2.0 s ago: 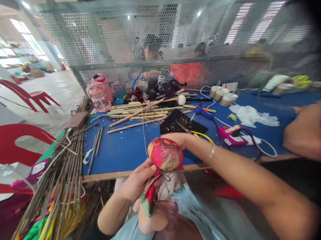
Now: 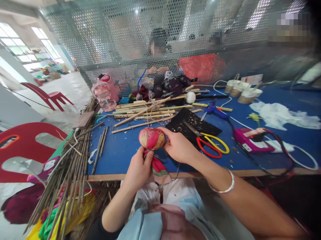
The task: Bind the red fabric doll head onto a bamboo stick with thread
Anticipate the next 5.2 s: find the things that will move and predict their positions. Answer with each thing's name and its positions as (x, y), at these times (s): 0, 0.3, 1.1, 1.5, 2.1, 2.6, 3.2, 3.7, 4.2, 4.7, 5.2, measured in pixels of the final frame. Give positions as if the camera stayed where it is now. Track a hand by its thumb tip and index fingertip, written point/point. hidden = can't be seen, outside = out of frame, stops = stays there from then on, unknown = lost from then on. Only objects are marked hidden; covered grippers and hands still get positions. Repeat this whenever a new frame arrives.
red fabric doll head on bamboo stick: (151, 143) (161, 159) (141, 148) (155, 163) (132, 148) (137, 154) (139, 149) (148, 146) (153, 140) (153, 142) (144, 145)
thin pale thread: (149, 124) (149, 132) (149, 164) (146, 134) (144, 153) (150, 170) (146, 158) (152, 165) (149, 125) (157, 166) (155, 163)
left hand: (154, 150)/(153, 152) (155, 166)/(160, 165) (138, 157)/(144, 161) (147, 173)/(154, 181) (130, 156)/(134, 156) (138, 173)/(135, 173) (143, 161)/(141, 161) (146, 157)/(147, 164) (157, 156)/(151, 141) (138, 151)/(128, 139) (139, 161)/(144, 163)
right hand: (164, 144)/(158, 129) (159, 141)/(160, 145) (160, 152)/(160, 157) (154, 162)/(156, 162) (153, 151)/(171, 159) (158, 154)/(172, 162) (151, 161)/(152, 160) (160, 150)/(154, 132) (162, 144)/(155, 132) (164, 145)/(157, 133) (158, 145)/(154, 142)

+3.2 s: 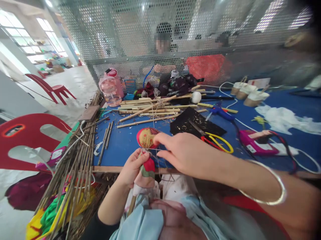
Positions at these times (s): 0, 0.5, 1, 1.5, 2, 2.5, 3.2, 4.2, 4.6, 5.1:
red fabric doll head on bamboo stick: (146, 143) (154, 140) (158, 135) (158, 137) (151, 139) (146, 138) (160, 155) (169, 163) (149, 148) (152, 155)
thin pale thread: (156, 150) (158, 158) (155, 121) (161, 161) (161, 157) (160, 167) (156, 123) (156, 131) (155, 127) (156, 128)
left hand: (149, 154)/(147, 154) (152, 151)/(153, 158) (162, 151)/(157, 136) (144, 145)/(134, 133) (147, 153)/(150, 156) (146, 152)/(147, 155) (148, 162)/(152, 174) (156, 167)/(163, 182) (141, 156)/(144, 169) (145, 161)/(148, 178)
right hand: (160, 154)/(159, 153) (166, 145)/(160, 127) (167, 140)/(161, 129) (169, 141)/(162, 129) (165, 140)/(160, 137) (152, 147)/(169, 158) (157, 155)/(167, 159) (156, 150)/(166, 154) (153, 162)/(166, 171) (157, 164)/(158, 143)

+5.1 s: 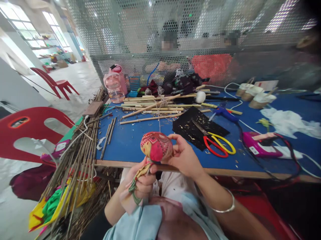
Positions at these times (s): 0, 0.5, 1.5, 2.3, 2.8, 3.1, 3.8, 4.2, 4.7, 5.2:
red fabric doll head on bamboo stick: (155, 151) (161, 148) (170, 156) (162, 164) (141, 140) (148, 141) (164, 148) (161, 142) (152, 139) (171, 156)
thin pale thread: (160, 125) (162, 126) (164, 110) (162, 131) (156, 148) (164, 140) (160, 122) (159, 123) (158, 147) (158, 125)
left hand: (147, 156)/(150, 173) (165, 147)/(159, 133) (167, 162)/(172, 163) (157, 174)/(159, 184) (139, 148)/(143, 150) (150, 155)/(147, 157) (161, 161)/(161, 161) (155, 146)/(153, 142) (147, 145)/(147, 142) (164, 163)/(167, 163)
right hand: (159, 160)/(160, 140) (165, 160)/(165, 136) (155, 142)/(157, 142) (160, 158)/(164, 162) (158, 150)/(168, 159) (163, 148)/(177, 159) (177, 151)/(179, 160) (172, 147)/(172, 154) (165, 147)/(169, 157) (161, 142)/(164, 145)

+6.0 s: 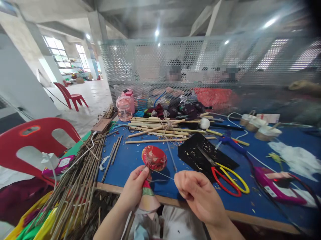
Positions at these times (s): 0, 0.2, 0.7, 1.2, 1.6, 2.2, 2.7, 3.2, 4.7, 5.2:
red fabric doll head on bamboo stick: (153, 162) (154, 166) (172, 187) (155, 169) (198, 223) (159, 169) (169, 170) (162, 162) (183, 184) (153, 162)
thin pale thread: (168, 177) (173, 168) (165, 144) (177, 162) (175, 189) (179, 163) (173, 149) (178, 146) (172, 133) (176, 156)
left hand: (150, 168)/(153, 174) (148, 172)/(153, 176) (166, 190)/(169, 199) (152, 175)/(155, 180) (178, 218)/(179, 228) (153, 175)/(154, 181) (154, 174)/(153, 170) (164, 171)/(162, 177) (181, 192)/(180, 202) (149, 168)/(154, 177)
right hand: (184, 181)/(195, 199) (188, 182)/(199, 198) (155, 166)/(174, 170) (173, 184)/(189, 204) (167, 182)/(175, 179) (177, 183)/(186, 198) (176, 172)/(169, 157) (178, 170)/(174, 159) (163, 161)/(166, 163) (172, 173)/(171, 177)

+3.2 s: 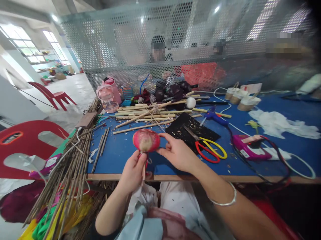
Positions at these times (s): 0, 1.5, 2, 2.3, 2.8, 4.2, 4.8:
red fabric doll head on bamboo stick: (146, 145) (164, 161) (134, 146) (145, 147) (144, 155) (133, 150) (151, 157)
thin pale thread: (160, 127) (152, 116) (157, 137) (153, 126) (163, 135) (147, 158) (150, 125)
left hand: (147, 153)/(146, 159) (162, 168)/(163, 176) (130, 152)/(137, 160) (139, 152)/(139, 169) (140, 152)/(143, 146) (127, 155)/(131, 168) (143, 158)/(148, 167)
right hand: (161, 150)/(158, 141) (145, 143)/(148, 145) (153, 153)/(154, 157) (155, 149)/(152, 136) (157, 154)/(150, 141) (152, 157)/(170, 164) (159, 158)/(149, 134)

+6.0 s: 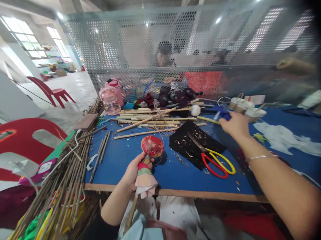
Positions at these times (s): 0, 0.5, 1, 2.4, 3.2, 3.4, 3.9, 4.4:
red fabric doll head on bamboo stick: (151, 151) (152, 150) (152, 150) (156, 154) (162, 170) (148, 161) (150, 164) (144, 154)
thin pale thread: (160, 134) (160, 134) (160, 134) (160, 134) (148, 160) (158, 135) (162, 144) (161, 130)
blue hot glue gun: (223, 115) (176, 170) (172, 170) (217, 131) stops
left hand: (146, 152)/(151, 158) (148, 160)/(149, 163) (148, 159)/(149, 162) (149, 163)/(157, 166) (161, 183)/(161, 189) (145, 174)/(146, 177) (140, 174)/(148, 175) (144, 168)/(142, 172)
right hand: (217, 115)/(219, 114) (182, 182)/(175, 168) (176, 179)/(172, 167) (178, 152)/(167, 132) (145, 152)/(162, 150) (153, 163)/(178, 174) (166, 170)/(178, 177) (148, 162)/(159, 169)

